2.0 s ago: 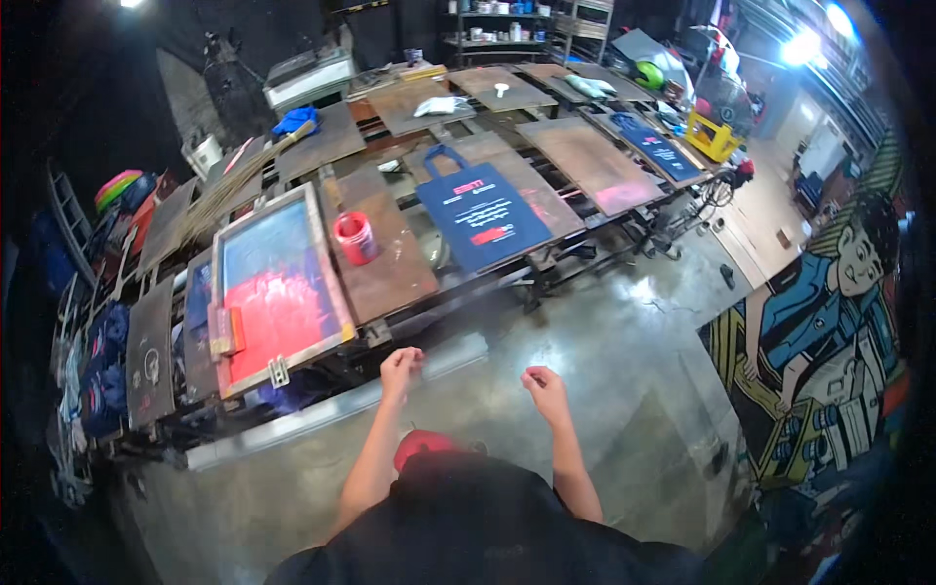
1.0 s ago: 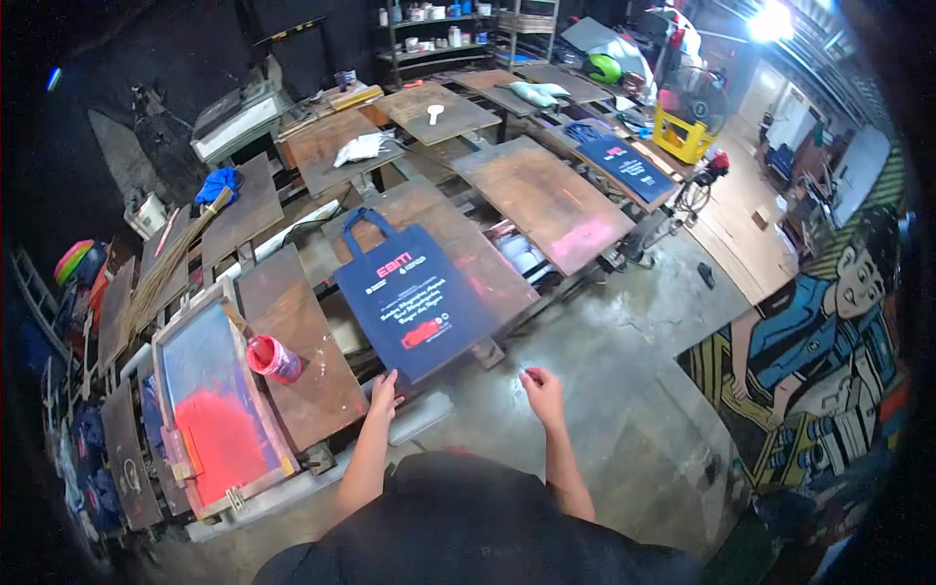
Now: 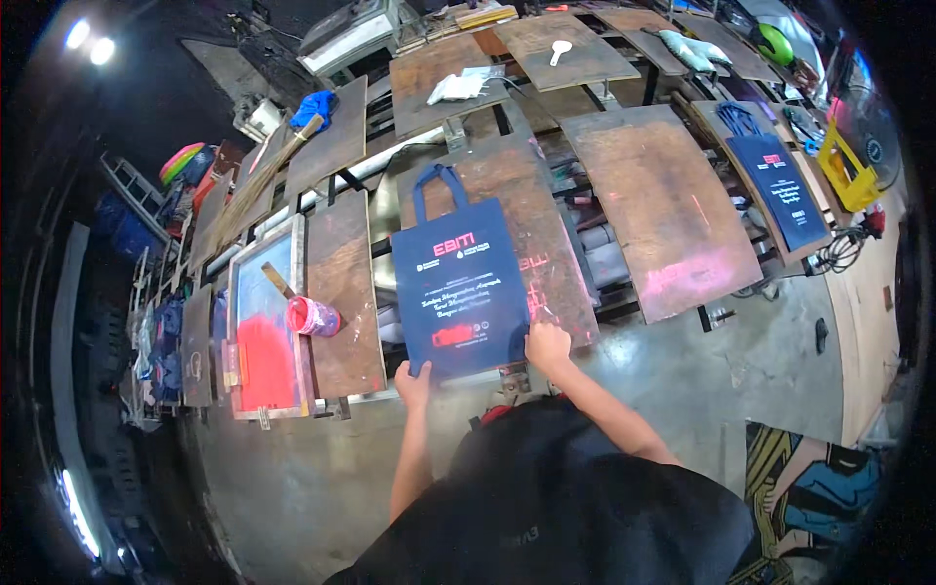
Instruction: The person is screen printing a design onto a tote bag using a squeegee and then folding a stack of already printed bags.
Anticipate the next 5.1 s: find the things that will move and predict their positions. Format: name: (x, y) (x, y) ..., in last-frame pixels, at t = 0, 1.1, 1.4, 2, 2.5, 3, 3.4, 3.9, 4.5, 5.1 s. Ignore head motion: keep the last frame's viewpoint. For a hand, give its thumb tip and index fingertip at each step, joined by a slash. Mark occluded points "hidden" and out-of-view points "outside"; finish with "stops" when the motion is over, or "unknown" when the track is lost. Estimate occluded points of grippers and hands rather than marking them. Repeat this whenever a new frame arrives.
navy printed tote bag: (459, 290) (508, 283) (479, 322) (349, 524) (313, 567) (272, 559) (227, 530) (219, 526) (223, 513) (229, 501)
left hand: (426, 365)/(418, 365) (479, 378)/(474, 374) (451, 394)/(446, 383) (347, 526)/(347, 508) (345, 565)/(342, 552) (297, 565)/(290, 550) (265, 551)/(253, 538) (256, 539)/(247, 524) (234, 534)/(227, 521) (228, 519)/(236, 504)
right hand: (526, 338)/(536, 336) (519, 343)/(527, 339) (500, 345)/(507, 344) (401, 508)/(407, 506) (357, 574)/(357, 568) (314, 536)/(314, 533) (285, 504)/(287, 498) (298, 478)/(309, 487) (285, 489)/(288, 491) (242, 475)/(246, 481)

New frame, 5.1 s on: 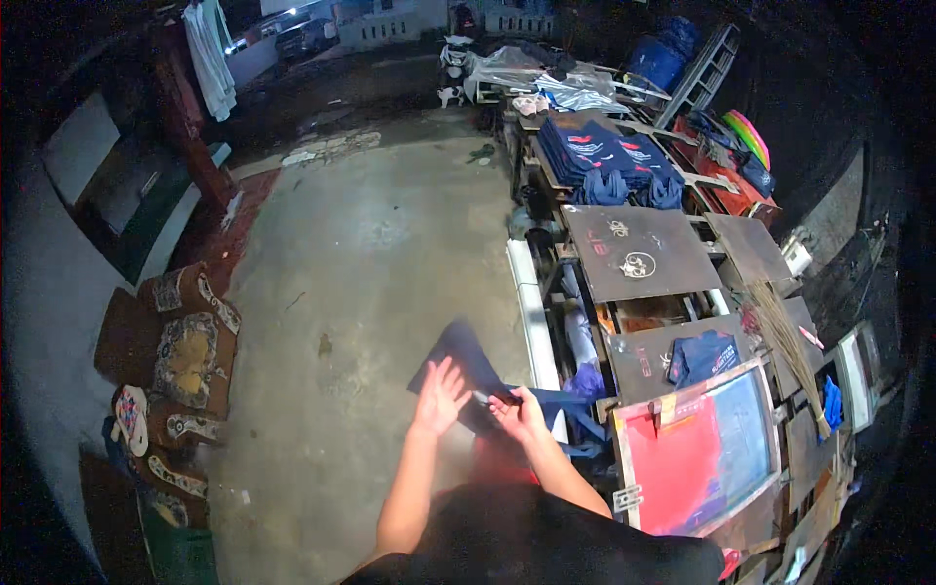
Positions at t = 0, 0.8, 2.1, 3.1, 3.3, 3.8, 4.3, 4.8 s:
navy printed tote bag: (468, 374) (501, 266) (516, 120) (589, 143) (586, 144) (582, 138) (586, 147) (588, 143)
left hand: (427, 364)/(449, 359) (457, 277)/(458, 271) (469, 115)/(475, 115) (560, 130)/(558, 135) (560, 131)/(558, 137) (555, 130)/(552, 133) (549, 127)/(548, 128) (556, 121)/(557, 123)
right hand: (513, 390)/(501, 392) (495, 280)/(501, 275) (551, 124)/(558, 123) (578, 167)/(581, 175) (576, 169)/(579, 177) (571, 144)/(584, 144) (573, 156)/(591, 165) (569, 154)/(587, 165)

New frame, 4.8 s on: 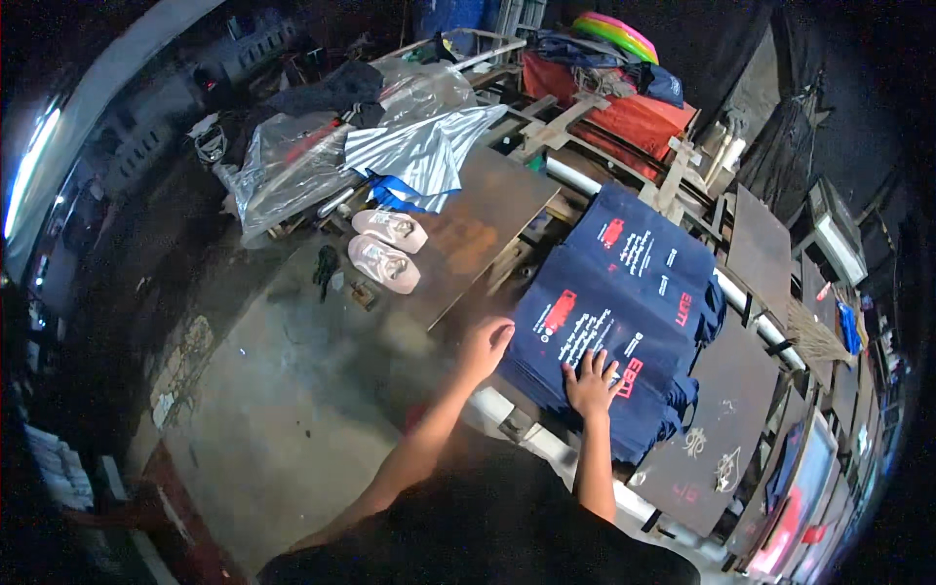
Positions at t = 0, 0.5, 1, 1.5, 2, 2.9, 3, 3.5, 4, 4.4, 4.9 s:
navy printed tote bag: (595, 339) (590, 338) (596, 336) (592, 336) (601, 338) (597, 345) (594, 343) (603, 337) (600, 335) (605, 340) (613, 332)
stack of navy printed tote bags: (563, 388) (563, 388) (563, 388) (557, 374) (571, 368) (572, 371) (572, 370) (574, 371) (566, 368) stops
left hand: (510, 332)/(508, 326) (524, 330)/(516, 325) (505, 328)/(520, 315) (490, 342)/(512, 342) (534, 326)/(541, 325) (553, 327)/(555, 315) (551, 326)/(555, 316) (550, 309)/(550, 303) (495, 343)/(513, 335) (516, 333)/(521, 337) (589, 323)/(585, 318)
right hand: (565, 368)/(592, 355) (528, 349)/(548, 347) (565, 358)/(569, 369) (548, 350)/(554, 357) (559, 349)/(562, 356) (517, 356)/(530, 360) (507, 361)/(522, 365) (548, 340)/(554, 345) (579, 352)/(585, 360) (582, 359)/(587, 366) (588, 354)/(595, 358)

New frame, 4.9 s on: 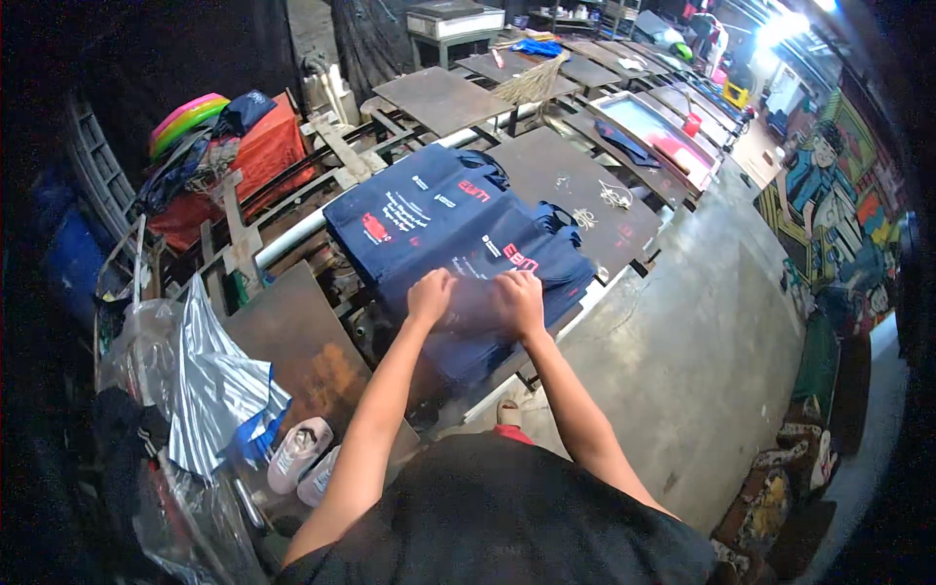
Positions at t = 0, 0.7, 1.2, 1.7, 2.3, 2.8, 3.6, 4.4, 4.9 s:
left hand: (455, 279)/(447, 282) (453, 280)/(443, 282) (450, 352)/(445, 335) (448, 359)/(445, 346) (445, 291)/(442, 288) (446, 273)/(435, 269) (458, 368)/(452, 346) (437, 277)/(433, 279) (408, 279)/(409, 278)
right hand: (492, 288)/(498, 282) (462, 336)/(473, 328) (461, 285)/(477, 289) (462, 284)/(474, 287) (464, 275)/(476, 270) (464, 354)/(472, 344) (452, 279)/(465, 278) (466, 346)/(478, 331) (453, 310)/(463, 308)

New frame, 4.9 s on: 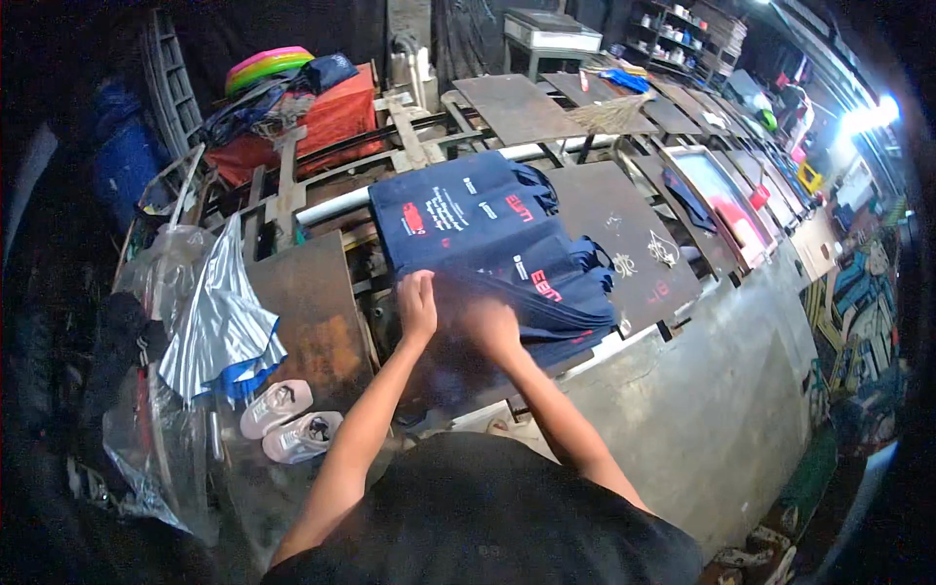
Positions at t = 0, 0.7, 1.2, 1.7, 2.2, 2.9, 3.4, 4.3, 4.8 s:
left hand: (427, 277)/(430, 276) (452, 328)/(449, 319) (458, 282)/(453, 280) (431, 266)/(436, 276) (445, 376)/(439, 362) (435, 286)/(423, 278) (442, 275)/(429, 273) (448, 353)/(448, 342) (444, 273)/(441, 280)
right hand: (464, 319)/(475, 320) (471, 283)/(487, 289) (464, 366)/(478, 359) (455, 310)/(468, 311) (473, 282)/(487, 287) (476, 334)/(487, 325) (471, 349)/(477, 344) (493, 301)/(501, 300) (474, 356)/(485, 347)

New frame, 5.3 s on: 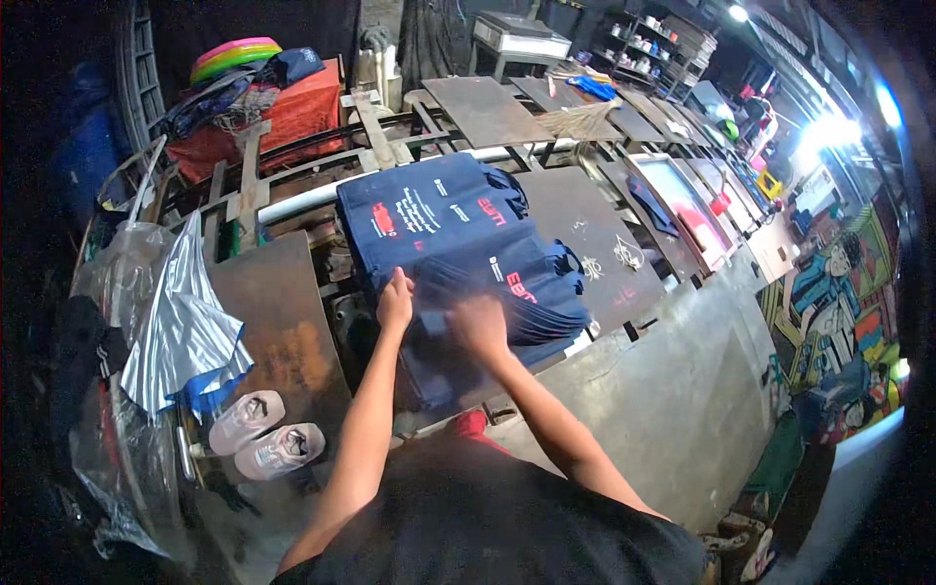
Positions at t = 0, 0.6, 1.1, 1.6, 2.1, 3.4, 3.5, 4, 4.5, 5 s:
left hand: (398, 268)/(408, 285) (435, 362)/(432, 350) (435, 271)/(434, 286) (404, 266)/(424, 285) (433, 365)/(425, 354) (435, 388)/(432, 365) (434, 384)/(431, 365) (440, 281)/(429, 281) (430, 267)/(427, 273) (427, 371)/(428, 357)
right hand: (450, 317)/(463, 318) (455, 292)/(467, 295) (454, 367)/(468, 361) (461, 305)/(471, 308) (460, 292)/(471, 299) (457, 302)/(469, 303) (457, 301)/(469, 301) (466, 293)/(477, 293) (455, 326)/(466, 328) (459, 286)/(469, 291)

